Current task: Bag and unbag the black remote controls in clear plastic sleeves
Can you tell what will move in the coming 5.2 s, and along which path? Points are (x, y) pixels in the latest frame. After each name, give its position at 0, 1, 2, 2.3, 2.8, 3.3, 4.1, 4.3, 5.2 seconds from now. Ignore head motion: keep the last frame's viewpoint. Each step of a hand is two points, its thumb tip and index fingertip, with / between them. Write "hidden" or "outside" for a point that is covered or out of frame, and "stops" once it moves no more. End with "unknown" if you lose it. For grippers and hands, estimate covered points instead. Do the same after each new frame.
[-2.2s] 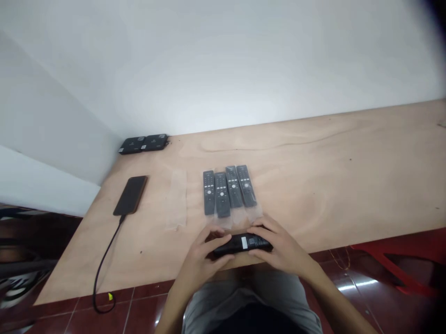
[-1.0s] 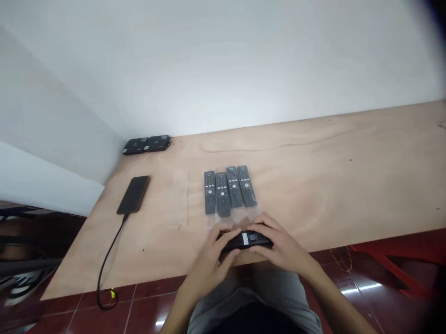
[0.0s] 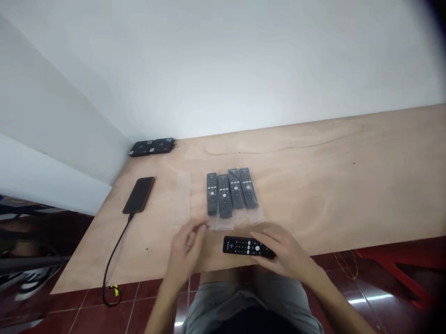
black remote control: (252, 247) (266, 248) (267, 243) stops
clear plastic sleeve: (183, 199) (198, 246) (201, 244) (200, 244) (202, 245) (199, 241) (203, 242) stops
left hand: (202, 228)/(208, 222) (233, 248)/(238, 251) (232, 249)/(240, 237) (234, 246)/(241, 237) (241, 249)/(247, 249) (238, 253)/(239, 237) (241, 252)/(241, 233) (239, 253)/(237, 233) (233, 250)/(238, 251)
right hand: (255, 255)/(248, 235) (269, 259)/(261, 238) (269, 253)/(258, 235) (267, 253)/(254, 231) (269, 252)/(254, 230) (266, 253)/(254, 233) (265, 255)/(253, 235) (265, 254)/(255, 235) (268, 255)/(257, 237)

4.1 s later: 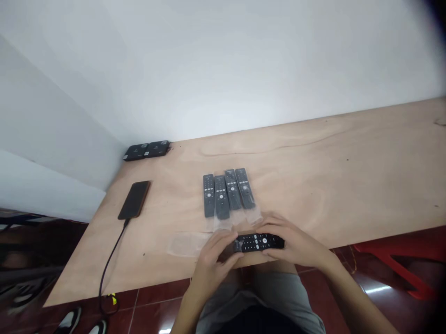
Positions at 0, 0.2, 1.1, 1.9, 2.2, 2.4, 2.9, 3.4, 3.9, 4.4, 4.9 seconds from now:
clear plastic sleeve: (200, 245) (198, 245) (200, 245) (198, 245) (196, 246) (193, 246) (196, 246) (197, 249) (194, 249) (193, 253) (192, 258)
left hand: (240, 253)/(238, 234) (238, 254)/(234, 234) (231, 251)/(236, 252) (226, 247)/(230, 249) (227, 252)/(233, 251) (230, 246)/(229, 250) (227, 247)/(229, 249) (229, 246)/(231, 252) (226, 251)/(232, 242) (230, 250)/(235, 236) (234, 254)/(233, 235)
right hand: (263, 255)/(251, 236) (264, 254)/(253, 235) (266, 255)/(255, 237) (264, 262)/(252, 242) (270, 253)/(258, 237) (271, 253)/(260, 239) (268, 256)/(257, 240) (265, 259)/(253, 243) (260, 255)/(250, 235) stops

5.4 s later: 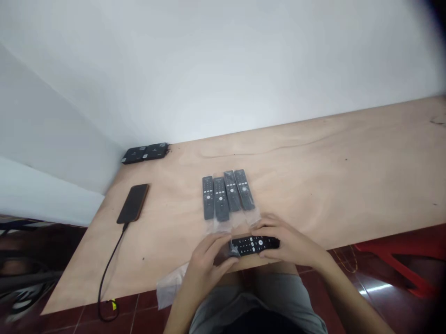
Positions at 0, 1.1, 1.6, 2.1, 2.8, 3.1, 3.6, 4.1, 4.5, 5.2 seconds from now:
black remote control: (256, 244) (255, 245) (251, 247) (249, 245) (232, 248) (219, 253) (236, 249) (268, 229) (271, 189) (256, 188)
clear plastic sleeve: (195, 265) (195, 265) (200, 265) (206, 255) (209, 254) (213, 254) (235, 249) (269, 230) (274, 194) (256, 192)
left hand: (236, 257)/(235, 236) (239, 259)/(235, 240) (245, 259)/(246, 241) (235, 256)/(238, 237) (242, 253)/(246, 226) (247, 251)/(253, 222) (233, 256)/(244, 238) (228, 239)/(225, 216) (218, 228)/(217, 214) (217, 227)/(220, 230)
right hand: (259, 259)/(248, 238) (259, 257)/(248, 239) (255, 260)/(244, 244) (265, 253)/(252, 232) (261, 237)/(254, 224) (248, 244)/(243, 230) (263, 236)/(265, 241) (306, 229)/(317, 248) (292, 202)/(303, 221) (265, 206)/(264, 201)

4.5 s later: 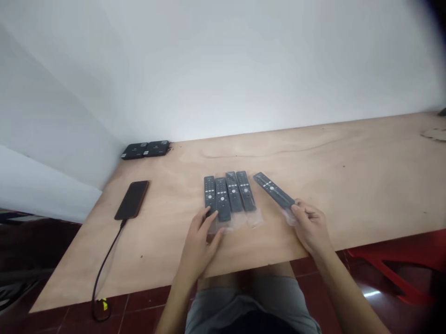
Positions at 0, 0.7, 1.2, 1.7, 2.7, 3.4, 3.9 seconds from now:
black remote control: (275, 191) (258, 190) stops
clear plastic sleeve: (277, 196) (259, 194) stops
left hand: (219, 228)/(219, 213) (218, 227)/(221, 230) (217, 223)/(218, 234) (214, 221)/(213, 235) (218, 230)/(221, 235) (220, 229)/(220, 237) (205, 194)/(192, 209)
right hand: (295, 205)/(304, 224) (266, 208)/(265, 203) (267, 206)/(261, 203) (262, 208)/(266, 220) (254, 221)/(250, 222) (257, 225)/(252, 226) (256, 221)/(273, 236)

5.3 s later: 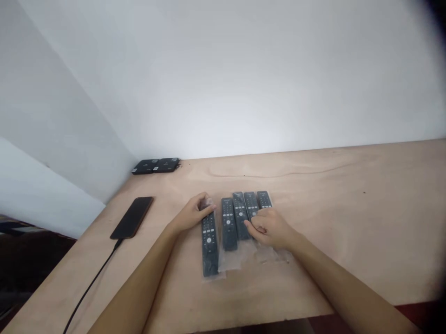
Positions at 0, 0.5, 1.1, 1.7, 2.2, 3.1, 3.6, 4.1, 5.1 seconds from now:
black remote control: (209, 242) (204, 238) (227, 242) (226, 250) (228, 279) (214, 254) (211, 240) (209, 240) (215, 231)
clear plastic sleeve: (209, 238) (202, 235) (223, 242) (221, 246) (200, 216) (180, 234) (180, 236) (177, 240) (184, 232)
left hand: (216, 205)/(208, 207) (209, 194)/(203, 201) (220, 199)/(214, 205) (221, 201)/(214, 205) (200, 187)/(197, 188) (197, 207)/(201, 192) (198, 208)/(201, 200) (200, 215)/(200, 209) (200, 204)/(197, 201)
right hand: (247, 222)/(265, 234) (248, 252)/(265, 266) (245, 276)/(244, 271) (234, 283)/(235, 292) (237, 313)/(242, 320) (217, 276)/(221, 288) (220, 262)/(222, 276) (213, 275)/(208, 266) (222, 258)/(219, 243)

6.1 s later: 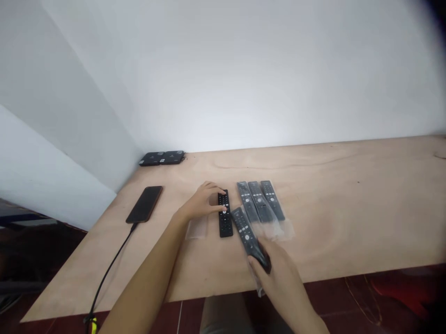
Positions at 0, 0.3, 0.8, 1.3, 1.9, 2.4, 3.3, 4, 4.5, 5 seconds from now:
black remote control: (249, 238) (261, 236) (249, 227) (235, 211) (235, 215) (237, 218) (240, 221) (254, 224) (272, 227) (256, 213)
clear plastic sleeve: (250, 242) (263, 238) (251, 229) (243, 212) (242, 216) (243, 219) (240, 220) (239, 216) (207, 198) (187, 204)
left hand: (227, 209)/(228, 196) (227, 200)/(227, 188) (233, 216)/(235, 208) (219, 206)/(215, 203) (218, 211)/(215, 205) (220, 214)/(217, 207) (222, 217)/(219, 208) (217, 205)/(211, 202) (184, 182)/(182, 182) (190, 178)/(188, 167)
right hand: (255, 254)/(254, 239) (270, 243)/(267, 240) (261, 231)/(260, 227) (284, 214)/(280, 217) (275, 216)/(269, 218) (270, 218)/(263, 222) (265, 227)/(264, 232) (283, 229)/(279, 222) (299, 234)/(291, 226) (269, 227)/(268, 218)

